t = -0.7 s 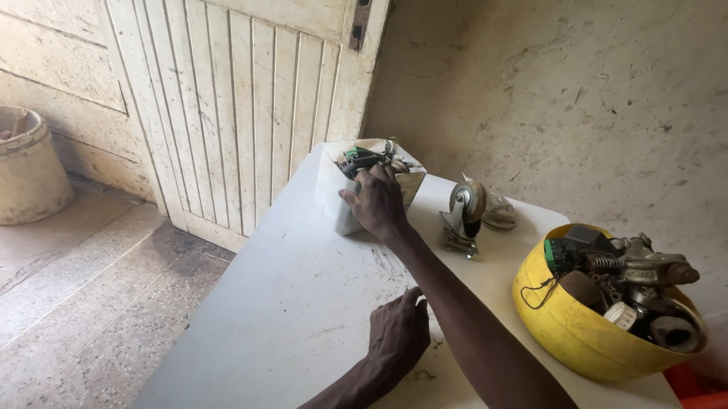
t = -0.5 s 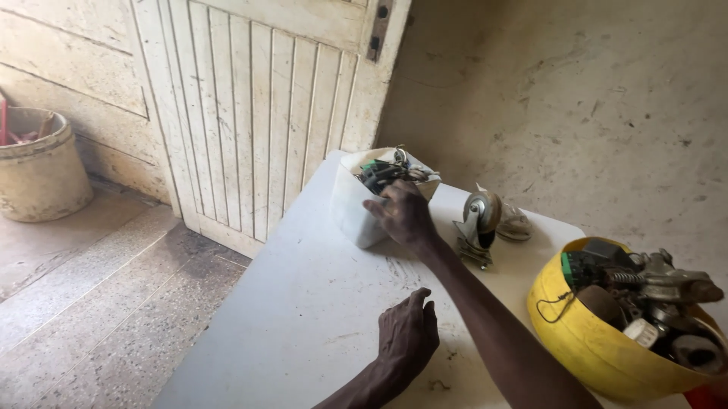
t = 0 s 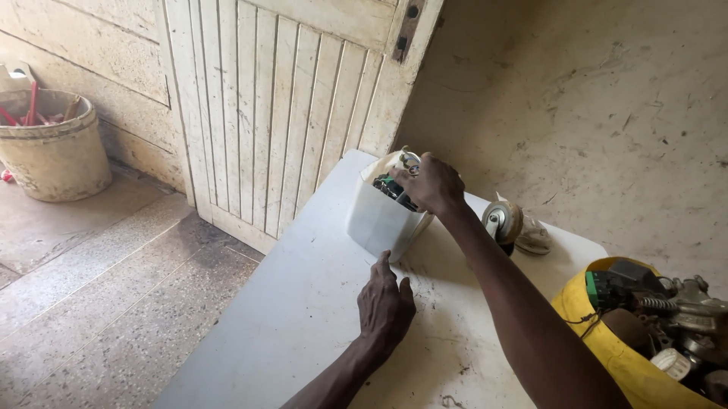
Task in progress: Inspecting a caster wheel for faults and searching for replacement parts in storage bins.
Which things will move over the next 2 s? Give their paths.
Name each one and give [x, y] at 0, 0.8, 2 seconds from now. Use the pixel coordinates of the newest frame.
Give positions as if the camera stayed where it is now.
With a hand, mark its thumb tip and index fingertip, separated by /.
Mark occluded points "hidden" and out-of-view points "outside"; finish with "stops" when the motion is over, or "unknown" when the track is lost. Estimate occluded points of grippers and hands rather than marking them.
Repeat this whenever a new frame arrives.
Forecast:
metal part with colored wires: [411, 167] [464, 154] [463, 315]
left hand: [404, 281]/[386, 252] [410, 279]/[400, 259] [447, 315]/[446, 312]
right hand: [392, 167]/[416, 178] [484, 159]/[481, 163] [474, 350]/[462, 327]

